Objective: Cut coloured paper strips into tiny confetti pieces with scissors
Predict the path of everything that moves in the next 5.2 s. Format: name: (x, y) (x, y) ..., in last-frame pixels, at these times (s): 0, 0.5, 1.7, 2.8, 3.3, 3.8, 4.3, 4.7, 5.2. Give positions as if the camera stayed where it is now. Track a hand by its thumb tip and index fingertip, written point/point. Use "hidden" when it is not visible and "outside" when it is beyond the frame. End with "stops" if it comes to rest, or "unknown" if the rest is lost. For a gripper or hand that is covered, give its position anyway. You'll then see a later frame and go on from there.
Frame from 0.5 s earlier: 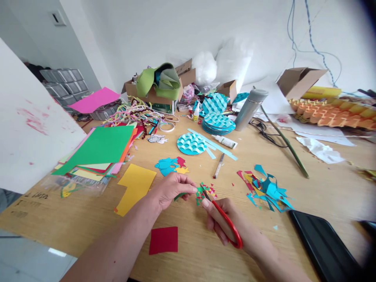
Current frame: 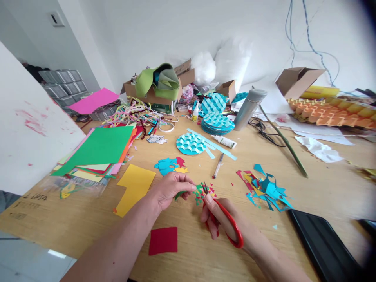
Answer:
red-handled scissors: (223, 210) (222, 210) (220, 211) (220, 215) stops
green paper strip: (183, 193) (188, 196) (193, 201) (196, 191) (197, 191) (198, 192) (198, 192) (198, 192) (182, 194)
left hand: (199, 189)/(196, 188) (204, 186)/(199, 187) (207, 190)/(202, 191) (197, 190)/(195, 191) (197, 192)/(195, 192) (197, 192)/(195, 193) (197, 193)/(194, 194) (197, 192)/(194, 194) (194, 190)/(192, 192)
right hand: (204, 193)/(203, 223) (204, 193)/(201, 217) (200, 194)/(206, 220) (199, 199)/(205, 227) (197, 205)/(208, 230) (195, 206)/(210, 231) (194, 208)/(213, 230) stops

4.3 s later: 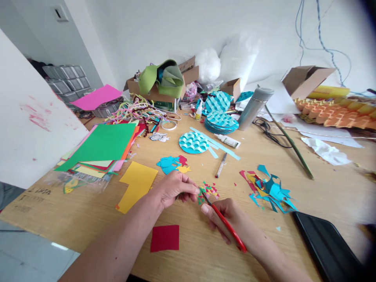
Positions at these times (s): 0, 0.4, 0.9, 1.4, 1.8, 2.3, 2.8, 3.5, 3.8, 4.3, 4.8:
red-handled scissors: (223, 219) (223, 219) (224, 218) (227, 209) (225, 212) (225, 211) (224, 209) (224, 209) (224, 209) (226, 207) (225, 212)
green paper strip: (201, 191) (201, 191) (185, 192) (186, 188) (192, 193) (197, 196) (197, 198) (196, 198) (196, 199) (207, 186) (202, 187)
left hand: (200, 192)/(197, 193) (200, 191)/(197, 193) (197, 189)/(195, 191) (202, 181)/(199, 182) (208, 184)/(204, 186) (208, 186)/(205, 186) (209, 186)/(207, 188) (209, 186)/(207, 188) (210, 185)/(207, 188) (210, 188)/(205, 189) (203, 188)/(199, 188)
right hand: (197, 207)/(215, 229) (196, 206)/(216, 229) (197, 205)/(216, 228) (207, 192)/(208, 221) (204, 192)/(207, 220) (207, 191)/(208, 219) (206, 191)/(208, 220) (202, 192)/(210, 220) (202, 192)/(211, 219) (205, 190)/(211, 221) (204, 196)/(208, 226)

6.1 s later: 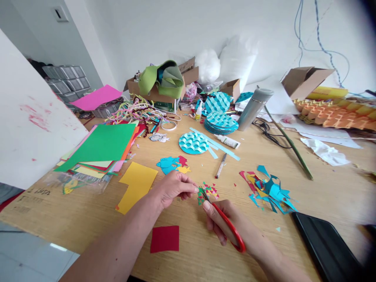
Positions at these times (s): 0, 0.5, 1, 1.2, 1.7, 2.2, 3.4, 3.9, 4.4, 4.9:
green paper strip: (200, 190) (200, 190) (200, 190) (200, 190) (200, 187) (190, 195) (197, 200) stops
left hand: (200, 190)/(197, 191) (200, 191)/(197, 191) (200, 190)/(197, 191) (200, 190)/(197, 191) (201, 187)/(199, 188) (205, 186)/(200, 186) (209, 189)/(206, 192) stops
right hand: (201, 201)/(210, 231) (198, 201)/(213, 230) (196, 204)/(213, 229) (196, 204)/(214, 229) (199, 197)/(212, 226) (204, 194)/(207, 222) (203, 194)/(208, 222) (203, 194)/(208, 222) (201, 196)/(208, 223) (199, 196)/(211, 224)

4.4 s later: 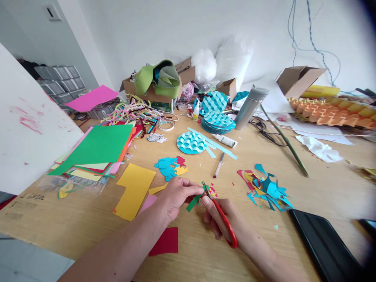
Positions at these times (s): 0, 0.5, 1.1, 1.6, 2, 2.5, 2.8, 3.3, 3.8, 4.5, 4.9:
green paper strip: (196, 200) (196, 200) (200, 186) (199, 185) (200, 190) stops
left hand: (207, 190)/(205, 193) (207, 190)/(204, 192) (202, 187)/(198, 188) (200, 185)/(197, 188) (201, 191)/(197, 193) stops
right hand: (199, 196)/(207, 224) (197, 197)/(210, 224) (200, 195)/(210, 225) (201, 196)/(208, 225) (197, 199)/(207, 225) (199, 200)/(206, 228) (203, 200)/(206, 230) (201, 201)/(207, 232) stops

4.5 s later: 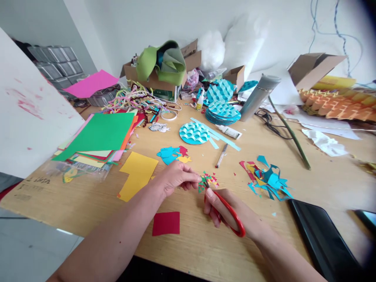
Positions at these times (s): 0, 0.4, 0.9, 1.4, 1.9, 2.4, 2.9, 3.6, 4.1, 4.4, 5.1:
green paper strip: (203, 180) (202, 180) (202, 180) (202, 180) (202, 179) (201, 179) (202, 177) (202, 172) (193, 179) (197, 184) (198, 186)
left hand: (203, 180)/(199, 182) (202, 179)/(199, 182) (202, 179)/(199, 182) (202, 178)/(198, 183) (203, 178)/(198, 183) (203, 178)/(198, 182) (201, 176)/(198, 179) (203, 172)/(200, 172) (207, 173)/(203, 172) (210, 175)/(204, 176) (211, 179)/(204, 178)
right hand: (204, 188)/(207, 215) (202, 190)/(209, 217) (201, 192)/(211, 218) (201, 190)/(212, 215) (200, 192)/(213, 215) (200, 191)/(213, 215) (200, 187)/(213, 214) (209, 182)/(207, 212) (205, 184)/(207, 212) stops

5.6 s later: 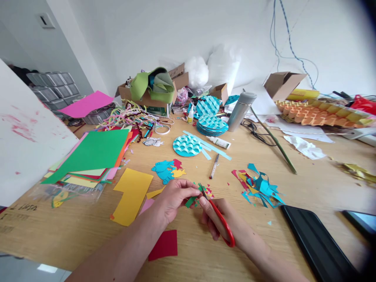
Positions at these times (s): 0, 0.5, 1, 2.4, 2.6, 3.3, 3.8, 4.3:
green paper strip: (192, 200) (192, 200) (192, 200) (196, 189) stops
left hand: (204, 191)/(198, 191) (204, 191)/(199, 191) (203, 192)/(198, 191) (197, 191)/(194, 189) (197, 191)/(194, 191) (196, 191)/(194, 191) (196, 191)/(193, 192) (196, 187)/(193, 191)
right hand: (198, 198)/(205, 226) (196, 199)/(206, 226) (196, 198)/(206, 224) (198, 202)/(206, 231) (198, 201)/(207, 230) (197, 202)/(209, 230) stops

